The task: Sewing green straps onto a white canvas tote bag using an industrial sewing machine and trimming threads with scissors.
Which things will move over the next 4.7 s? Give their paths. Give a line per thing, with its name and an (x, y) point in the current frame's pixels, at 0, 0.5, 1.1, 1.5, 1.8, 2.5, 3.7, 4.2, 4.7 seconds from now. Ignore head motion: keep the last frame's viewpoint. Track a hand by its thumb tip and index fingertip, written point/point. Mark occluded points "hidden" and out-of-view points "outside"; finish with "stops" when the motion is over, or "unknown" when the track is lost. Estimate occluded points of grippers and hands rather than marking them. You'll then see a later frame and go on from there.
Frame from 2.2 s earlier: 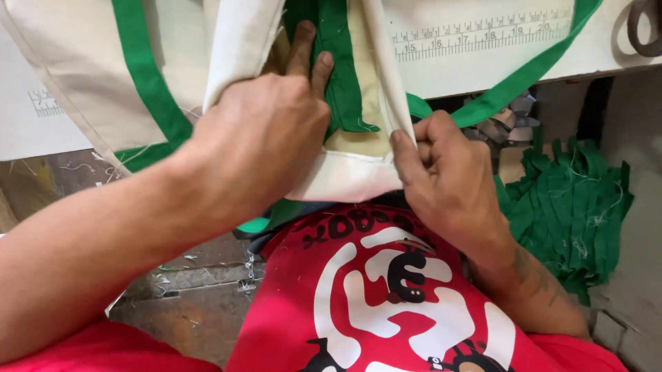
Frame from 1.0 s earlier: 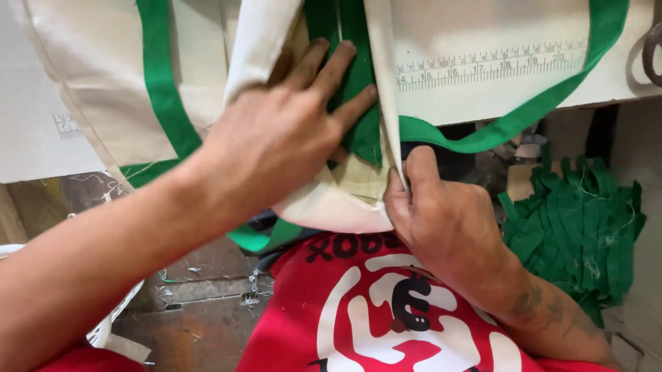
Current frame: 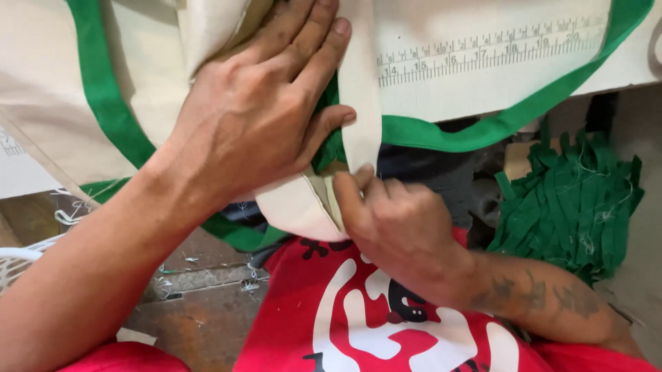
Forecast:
white canvas tote bag with green straps: (176, 77) (172, 97) (174, 104) (173, 85) (164, 65) (156, 50) (214, 96) (195, 60) (205, 94)
left hand: (353, 110)/(345, 21) (361, 133)/(336, 17) (361, 139)/(331, 13) (358, 116)/(338, 49) (351, 124)/(335, 63) (336, 83)/outside (321, 22)/outside outside (348, 232)/(327, 264)
right hand: (360, 180)/(362, 187) (383, 184)/(386, 178) (370, 188)/(392, 208) (386, 184)/(385, 202) (376, 85)/(424, 53) (361, 76)/outside (347, 32)/outside outside unknown

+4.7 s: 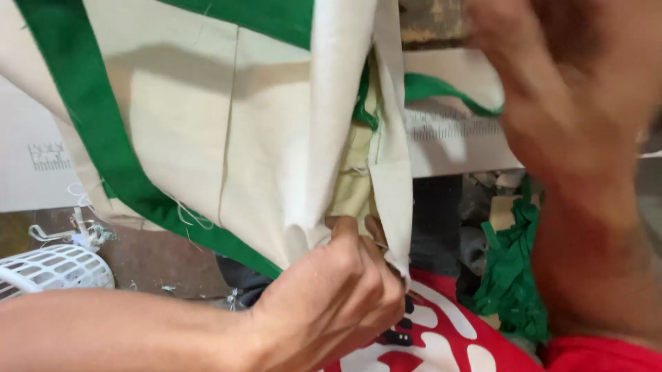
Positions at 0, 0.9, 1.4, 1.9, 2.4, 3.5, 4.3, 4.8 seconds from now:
white canvas tote bag with green straps: (243, 124) (227, 72) (239, 77) (235, 75) (239, 78) (242, 73) (239, 77) (233, 63)
left hand: (361, 262)/(338, 291) (329, 105)/(347, 79) (353, 152)/(356, 143) (343, 133)/(343, 128) (350, 130)/(379, 105) (347, 137)/(376, 98) (342, 133)/(375, 96) (342, 126)/(369, 94)

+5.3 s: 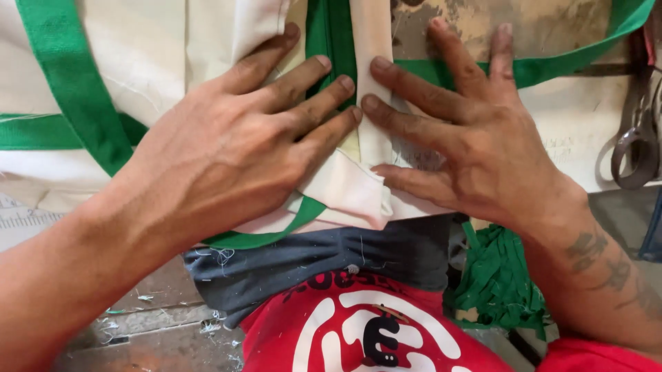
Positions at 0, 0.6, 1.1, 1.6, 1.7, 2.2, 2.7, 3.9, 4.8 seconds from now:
white canvas tote bag with green straps: (202, 72) (138, 1) (260, 12) (162, 91) (171, 47) (231, 185) (162, 91) (163, 101) (164, 76)
left hand: (317, 143)/(354, 105) (322, 79)/(340, 13) (309, 108)/(299, 31) (383, 277)/(375, 284) (356, 169)/(361, 167) (299, 91)/(296, 78) (309, 80)/(313, 87) (348, 152)/(354, 56) (339, 126)/(349, 16)
right hand: (379, 171)/(366, 101) (371, 90)/(355, 24) (372, 49)/outside (358, 153)/(388, 101) (352, 168)/(382, 119) (337, 175)/(357, 177) (373, 172)/(405, 127) (367, 114)/(375, 39) (365, 77)/(366, 12)

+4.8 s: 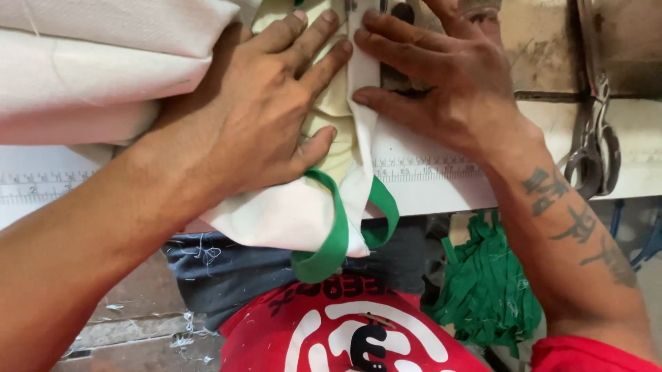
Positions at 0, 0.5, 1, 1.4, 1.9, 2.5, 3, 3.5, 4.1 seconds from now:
white canvas tote bag with green straps: (186, 77) (224, 94) (214, 208) (244, 187) (219, 189) (203, 173) (190, 151) (187, 143) (203, 134)
left hand: (337, 132)/(351, 41) (340, 165)/(335, 57) (352, 366)/(336, 327) (245, 121)/(279, 55) (319, 142)/(349, 90) (334, 160)/(384, 112) (330, 130)/(359, 84) (320, 135)/(349, 76) (320, 138)/(357, 73)
right hand: (362, 93)/(366, 38) (378, 115)/(399, 70) (517, 142)/(500, 140) (381, 193)/(394, 194) (396, 194)/(406, 204) (454, 167)/(452, 146) (360, 140)/(365, 76) (352, 134)/(366, 67) (341, 132)/(358, 66)

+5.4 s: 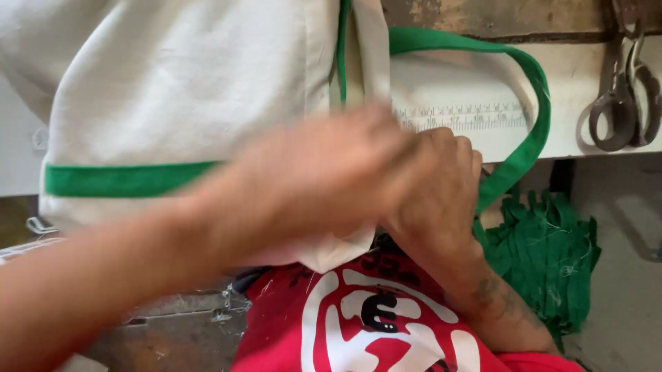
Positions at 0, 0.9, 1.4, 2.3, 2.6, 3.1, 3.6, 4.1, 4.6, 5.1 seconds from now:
white canvas tote bag with green straps: (228, 103) (198, 89) (193, 84) (186, 82) (139, 69) (116, 77) (183, 101) (179, 121) (179, 143) (202, 155)
left hand: (366, 168)/(386, 162) (330, 102)/(358, 53) (325, 126)/(348, 46) (312, 122)/(256, 59) (208, 159)/(202, 146) (256, 161)/outside (185, 25)/(183, 39) (174, 137)/(275, 95) (217, 234)/(266, 198) (301, 214)/(303, 208)
right hand: (399, 159)/(401, 163) (356, 177)/(366, 187) (355, 112)/(361, 48) (356, 79)/(361, 11) outside/(287, 7) (285, 134)/(248, 168) (267, 13)/(278, 25) (424, 145)/(488, 125) (490, 75)/(497, 100) (390, 177)/(396, 191)

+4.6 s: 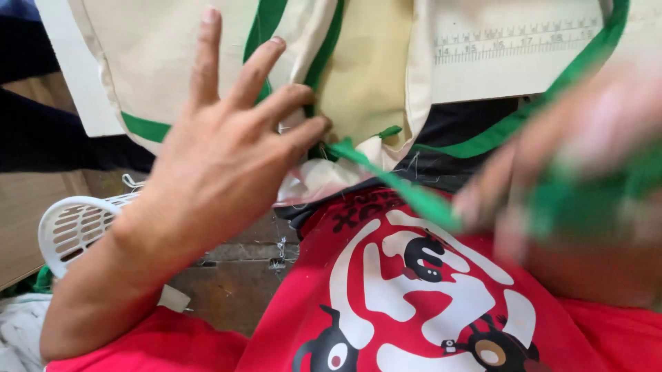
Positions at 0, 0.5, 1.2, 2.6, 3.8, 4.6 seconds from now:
white canvas tote bag with green straps: (253, 67) (272, 81) (301, 94) (299, 93) (261, 64) (262, 57)
left hand: (286, 157)/(329, 123) (361, 142)/(363, 134) (379, 139)/(377, 140) (395, 133)/(386, 134) unknown
right hand: outside (451, 106)/(458, 122) (420, 154)/(432, 125) (404, 169)/(417, 138) (403, 162)/(397, 147) (415, 85)/(458, 44)

